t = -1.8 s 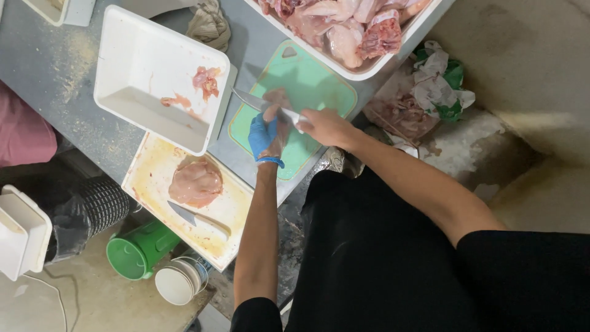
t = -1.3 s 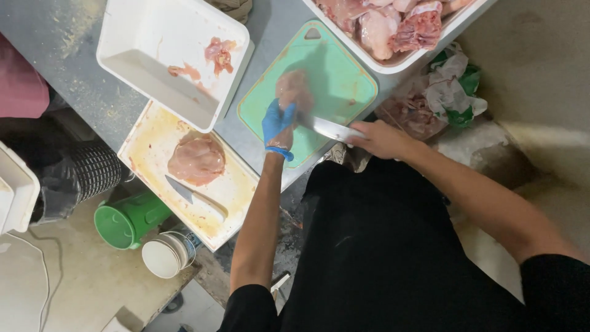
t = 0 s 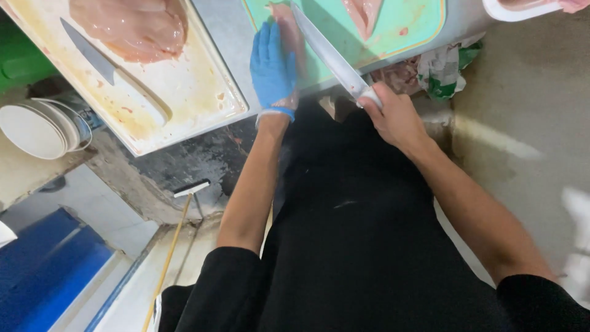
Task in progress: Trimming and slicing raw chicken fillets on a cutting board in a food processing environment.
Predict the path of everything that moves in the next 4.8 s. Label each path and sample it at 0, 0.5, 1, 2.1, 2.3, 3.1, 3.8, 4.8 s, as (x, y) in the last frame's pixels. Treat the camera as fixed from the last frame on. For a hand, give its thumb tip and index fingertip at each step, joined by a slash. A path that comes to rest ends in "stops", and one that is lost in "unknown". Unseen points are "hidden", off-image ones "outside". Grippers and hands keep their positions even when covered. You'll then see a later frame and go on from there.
large white-handled knife: (339, 66) (333, 58) (321, 52) (341, 97) (348, 102) (331, 88) (325, 74) (367, 69)
small chicken tenderloin strip: (289, 41) (297, 36) (293, 34) (299, 32) (300, 33) (289, 34) (289, 36) (275, 34)
left hand: (281, 55)/(274, 23) (304, 32)/(281, 11) (304, 38)/(281, 14) (305, 42)/(282, 14) (301, 37)/(288, 11) (282, 43)/(281, 36) (284, 42)/(279, 35) (268, 33)/(246, 24)
right hand: (363, 98)/(374, 101) (349, 93)/(365, 94) (329, 76)/(341, 77) (360, 128)/(369, 126) (369, 131)/(378, 127) (355, 124)/(368, 121) (349, 111)/(361, 106) (387, 111)/(394, 111)

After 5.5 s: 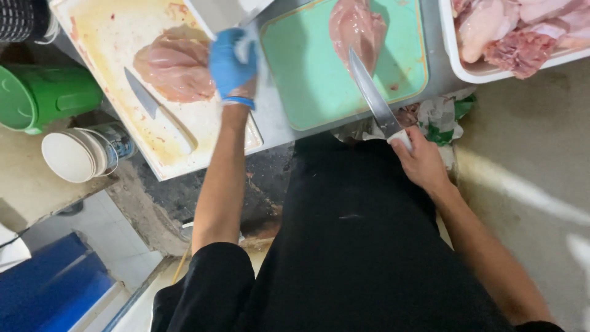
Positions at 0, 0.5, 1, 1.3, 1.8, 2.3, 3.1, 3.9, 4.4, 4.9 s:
large white-handled knife: (378, 103) (420, 99) (402, 99) (396, 102) (387, 124) (397, 104) (394, 138) (364, 121) (372, 81) (366, 125)
large chicken breast fillet: (357, 33) (375, 40) (365, 50) (351, 54) (332, 60) (346, 62) (345, 80) (358, 86) (363, 83) (366, 82)
left hand: (249, 45)/(243, 36) (375, 49)/(372, 19) (380, 45)/(370, 39) (356, 61)/(349, 61) (334, 55)/(324, 39) (339, 67)/(338, 64) outside (339, 82)/(357, 64) (349, 83)/(362, 59) (352, 90)/(365, 65)
right hand: (395, 141)/(400, 140) (429, 142)/(427, 140) (427, 132)/(426, 134) (418, 116)/(422, 129) (416, 132)/(426, 142) (418, 124)/(424, 134) (423, 152)/(428, 164) (363, 154)/(360, 156) (363, 113)/(357, 121) (365, 147)/(363, 158)

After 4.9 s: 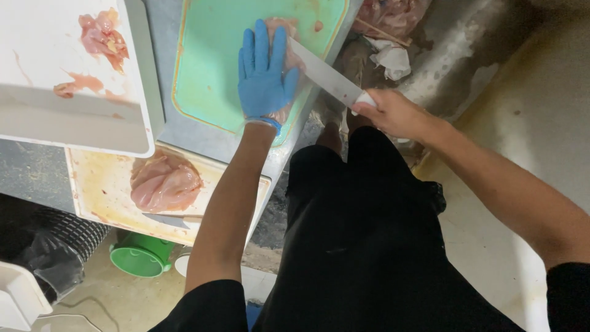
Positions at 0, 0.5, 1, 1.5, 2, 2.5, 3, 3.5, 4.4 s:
large white-handled knife: (336, 83) (303, 70) (326, 93) (303, 97) (318, 139) (325, 143) (321, 143) (332, 108) (342, 61)
large chicken breast fillet: (284, 57) (282, 57) (288, 58) (292, 66) (297, 64) (276, 82) (276, 82) (276, 82) (292, 46)
thin chicken slice: hidden hidden hidden hidden hidden (217, 75) (157, 187) (162, 184) (170, 178)
left hand: (296, 63)/(280, 31) (293, 64)/(278, 31) (295, 63)/(277, 30) (296, 63)/(280, 29) (304, 63)/(274, 28) (198, 74)/(194, 63) (158, 195)/(142, 195) (216, 179)/(187, 169) (308, 63)/(288, 29)
right hand: (354, 105)/(366, 114) (320, 96)/(327, 105) (345, 110)/(365, 114) (316, 109)/(334, 118) (342, 157)/(352, 162) (354, 155)/(372, 155) (349, 154)/(367, 150) (362, 129)/(381, 128) (362, 86)/(371, 97)

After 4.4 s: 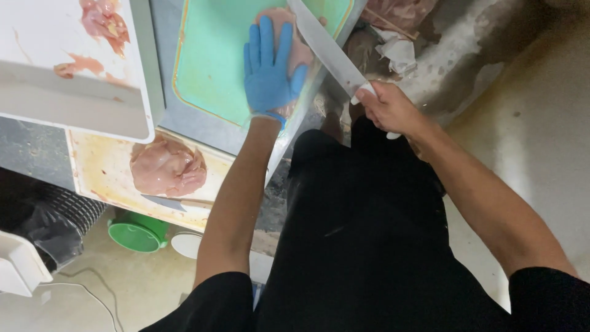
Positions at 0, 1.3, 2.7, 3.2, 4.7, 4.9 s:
large white-handled knife: (339, 65) (322, 86) (319, 136) (329, 113) (328, 65) (313, 59)
large chicken breast fillet: (288, 51) (286, 51) (280, 75) (280, 75) (283, 45) (284, 45)
thin chicken slice: hidden hidden (238, 73) (133, 172) (161, 166) (161, 166)
left hand: (305, 63)/(287, 27) (309, 64)/(287, 30) (213, 67)/(209, 74) (165, 178)/(146, 168) (307, 53)/(286, 21) (308, 53)/(285, 21)
right hand: (357, 90)/(366, 103) (341, 102)/(359, 107) (352, 151)/(365, 153) (360, 138)/(376, 142) (345, 86)/(363, 95) (325, 80)/(340, 91)

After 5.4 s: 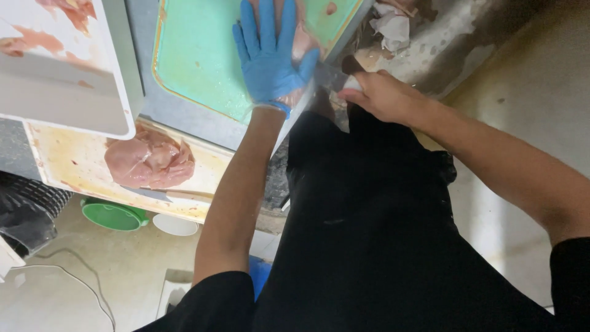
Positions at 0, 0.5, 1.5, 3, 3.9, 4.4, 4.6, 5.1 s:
large white-handled knife: (324, 75) (304, 84) (313, 146) (276, 119) (345, 86) (352, 61) (354, 64) (337, 45)
large chicken breast fillet: (293, 41) (300, 58) (305, 83) (287, 83) (296, 63) (304, 42) (308, 39) (301, 41)
thin chicken slice: hidden hidden hidden (215, 89) (153, 159) stops
left hand: (319, 49)/(291, 4) (331, 74)/(303, 23) (311, 68)/(290, 37) (184, 84)/(182, 67) (313, 81)/(295, 54) (318, 45)/(301, 7) (322, 42)/outside (323, 49)/(305, 0)
right hand: (338, 96)/(359, 99) (321, 107)/(343, 117) (329, 166)/(338, 176) (299, 154)/(309, 155) (362, 124)/(369, 127) (371, 103)/(375, 109) (372, 102)/(374, 105) (349, 73)/(352, 83)

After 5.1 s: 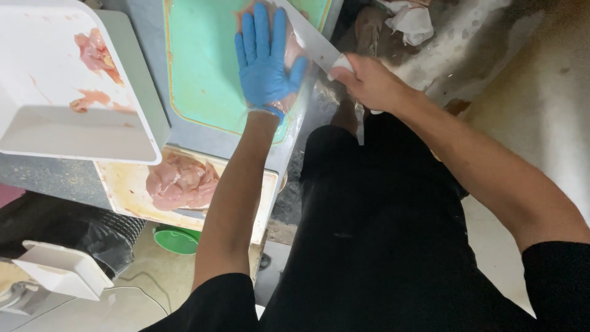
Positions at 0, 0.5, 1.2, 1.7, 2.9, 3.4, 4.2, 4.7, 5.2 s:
large white-handled knife: (317, 46) (329, 68) (313, 76) (318, 84) (308, 81) (289, 90) outside (339, 6) (298, 48)
large chicken breast fillet: (279, 51) (278, 47) (273, 45) (279, 46) (273, 42) (273, 42) (291, 35) (186, 163) (175, 180)
thin chicken slice: hidden hidden hidden hidden (223, 70) (182, 159) (190, 158) (190, 158) hidden
left hand: (307, 54)/(279, 13) (308, 55)/(281, 16) (311, 54)/(280, 19) (316, 55)/(282, 17) (200, 104)/(201, 87) (172, 201)/(127, 195) (290, 18)/(288, 4) (171, 168)/(169, 174) (219, 183)/(219, 182)
right hand: (334, 71)/(342, 80) (348, 90)/(364, 96) (328, 93)/(345, 100) (328, 99)/(345, 101) (339, 107)/(360, 110) (323, 109)/(343, 102) (407, 36)/(419, 48) (374, 38)/(393, 36) (343, 84)/(353, 52)

